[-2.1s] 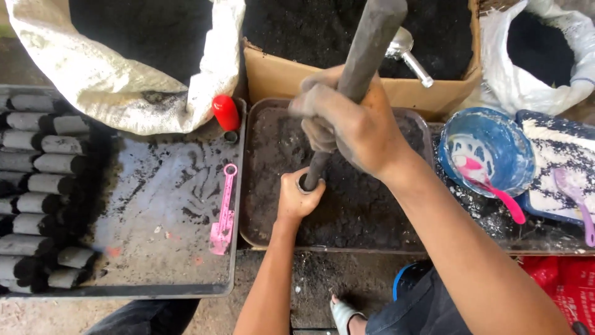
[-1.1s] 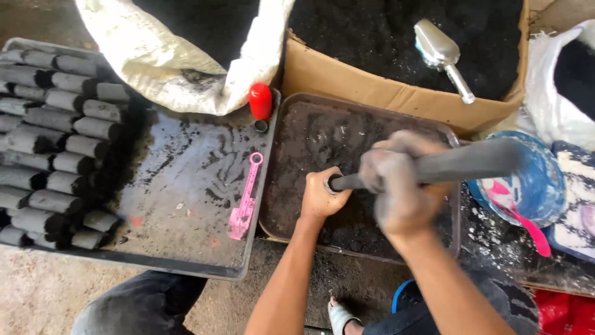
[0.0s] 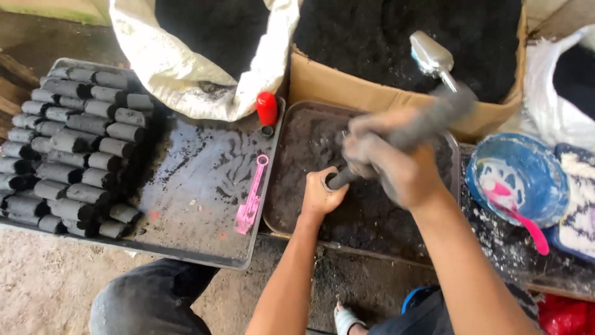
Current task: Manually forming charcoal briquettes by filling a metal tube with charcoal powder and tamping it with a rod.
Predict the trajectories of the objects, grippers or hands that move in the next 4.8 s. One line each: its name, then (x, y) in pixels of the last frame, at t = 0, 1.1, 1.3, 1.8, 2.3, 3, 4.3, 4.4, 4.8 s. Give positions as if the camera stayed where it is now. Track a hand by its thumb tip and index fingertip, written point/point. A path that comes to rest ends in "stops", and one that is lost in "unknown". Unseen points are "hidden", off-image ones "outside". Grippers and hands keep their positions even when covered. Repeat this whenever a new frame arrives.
long dark tamping rod: (395, 141) (403, 275) (403, 306) (510, 252) (503, 253) (488, 215) (314, 163) (343, 157) (378, 161)
short metal tube mold: (329, 183) (311, 200) (306, 191) (303, 197) (311, 193) (310, 194) (308, 187) (307, 187) (313, 183)
left hand: (347, 183)/(338, 188) (307, 197)/(285, 202) (301, 190)/(300, 187) (298, 179)/(305, 184) (308, 178)/(321, 188) (324, 199)/(318, 190) (330, 186)/(323, 182) (333, 187)/(323, 185) (331, 180)/(323, 184)
right hand: (351, 145)/(372, 167) (380, 254)/(385, 277) (392, 320)/outside outside/(581, 305) (532, 250)/(522, 271) (536, 224)/(505, 243) (284, 164)/(300, 180) (309, 157)/(316, 162) (337, 159)/(371, 169)

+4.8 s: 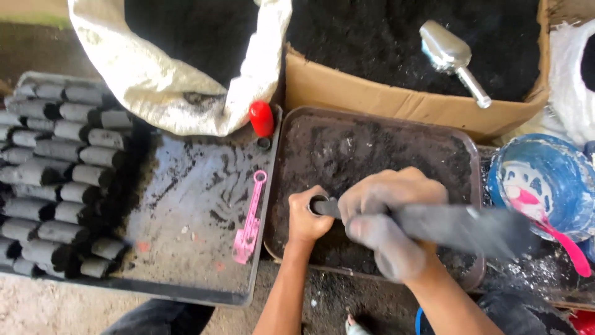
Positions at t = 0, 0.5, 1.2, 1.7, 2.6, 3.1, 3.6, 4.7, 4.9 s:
long dark tamping rod: (409, 221) (377, 197) (316, 122) (360, 165) (409, 234) outside (532, 264) (383, 256) (379, 274)
short metal tube mold: (316, 207) (314, 204) (311, 203) (313, 204) (319, 240) (314, 229) (318, 232) (300, 221) (300, 191)
left hand: (336, 203)/(327, 207) (334, 204)/(326, 205) (327, 197)/(316, 209) (332, 200)/(320, 210) (309, 238)/(301, 208) (306, 228)/(301, 217) (307, 222)/(314, 213) (290, 193)/(309, 200) (285, 170)/(287, 172)
right hand: (351, 217)/(398, 230) (320, 193)/(355, 212) (285, 152)/(306, 157) (311, 172)/(344, 194) (358, 224)/(391, 253) outside (517, 240)/(518, 261) (390, 270)/(394, 262) (396, 302)/(400, 289)

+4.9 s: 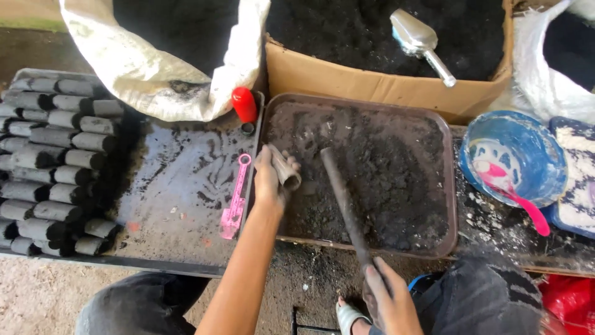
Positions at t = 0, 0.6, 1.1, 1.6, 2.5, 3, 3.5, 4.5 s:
long dark tamping rod: (358, 242) (333, 248) (324, 249) (318, 255) stops
short metal tube mold: (283, 167) (286, 150) (303, 169) (302, 175) stops
left hand: (268, 148)/(271, 150) (271, 129)/(271, 132) (300, 147)/(311, 156) (298, 156)/(307, 168) stops
right hand: (371, 264)/(379, 257) (349, 284)/(360, 272) (331, 268)/(335, 261) (324, 269)/(333, 264) (322, 271)/(329, 266) (324, 268)/(331, 264) (319, 268)/(314, 288) (317, 257)/(313, 279)

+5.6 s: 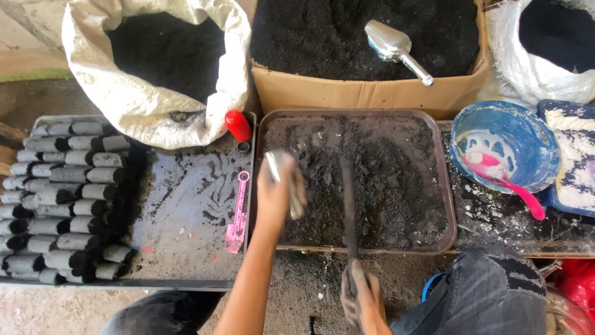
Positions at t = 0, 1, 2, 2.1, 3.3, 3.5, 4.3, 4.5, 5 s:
long dark tamping rod: (351, 244) (354, 259) (348, 259) (348, 258) (402, 186) (413, 181) (395, 151) (398, 131) (325, 121)
left hand: (291, 157)/(299, 166) (294, 153)/(288, 150) (285, 164)/(283, 169) (285, 164)/(283, 170) (280, 164)/(272, 171) (281, 163)/(272, 169) (303, 189)/(292, 184) (301, 192)/(293, 194) (301, 192)/(292, 195)
right hand: (357, 266)/(341, 284) (355, 277)/(349, 294) (351, 276)/(344, 287) (352, 274)/(343, 286) (386, 190)/(403, 191) (405, 177)/(419, 178) (384, 146)/(399, 134) (417, 107)/(411, 130) (329, 61)/(365, 105)

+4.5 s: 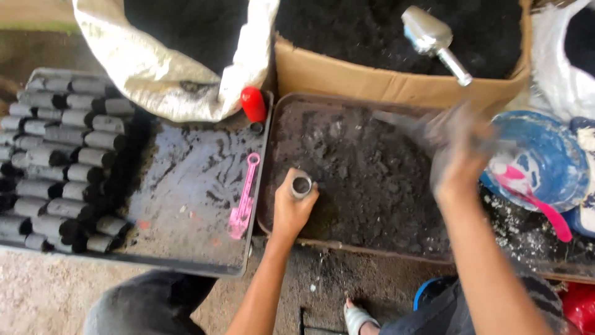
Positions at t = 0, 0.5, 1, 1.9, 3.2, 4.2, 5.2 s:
long dark tamping rod: (437, 133) (408, 113) (342, 112) (317, 148) (308, 138) (493, 191) (521, 149)
short metal tube mold: (300, 187) (301, 187) (302, 187) hidden (296, 192) (284, 172) (290, 182)
left hand: (316, 187)/(308, 188) (316, 186)/(307, 188) (317, 190)/(308, 188) (347, 148)/(347, 137) (317, 191)/(301, 200) (258, 146)/(279, 153) (271, 164)/(277, 164)
right hand: (464, 109)/(453, 134) (457, 29)/(460, 98) (292, 100)/(307, 147) (265, 134)/(284, 164) (264, 144)/(293, 161) outside/(584, 208) (522, 114)/(503, 141)

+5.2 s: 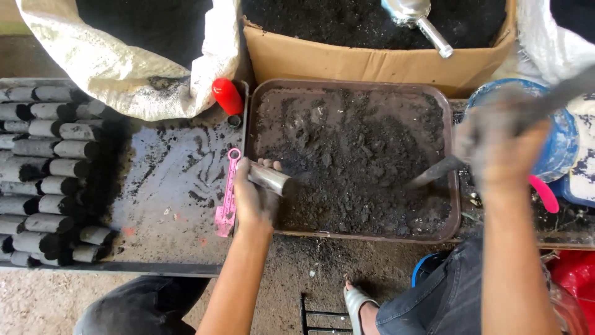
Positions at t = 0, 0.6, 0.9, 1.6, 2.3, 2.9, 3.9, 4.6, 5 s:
long dark tamping rod: (497, 128) (427, 144) (462, 137) (438, 156) (343, 125) (278, 151) (244, 146) (245, 127) (235, 120)
short metal tube mold: (269, 179) (335, 191) (334, 184) (268, 171) (272, 172) (272, 173) hidden (270, 175) hidden
left hand: (247, 161)/(254, 161) (351, 180)/(346, 190) (350, 176)/(348, 183) (244, 140)/(253, 158) (289, 164)/(280, 171) (293, 166)/(285, 164) (253, 120)/(239, 150) (283, 175)/(284, 175) (281, 175)/(281, 175)
right hand: (496, 91)/(479, 121) (392, 129)/(422, 155) (427, 118)/(437, 146) (406, 138)/(427, 167) (332, 87)/(312, 107) (227, 149)/(264, 181) (233, 143)/(253, 128) (200, 122)/(233, 148) (194, 123)/(223, 146)

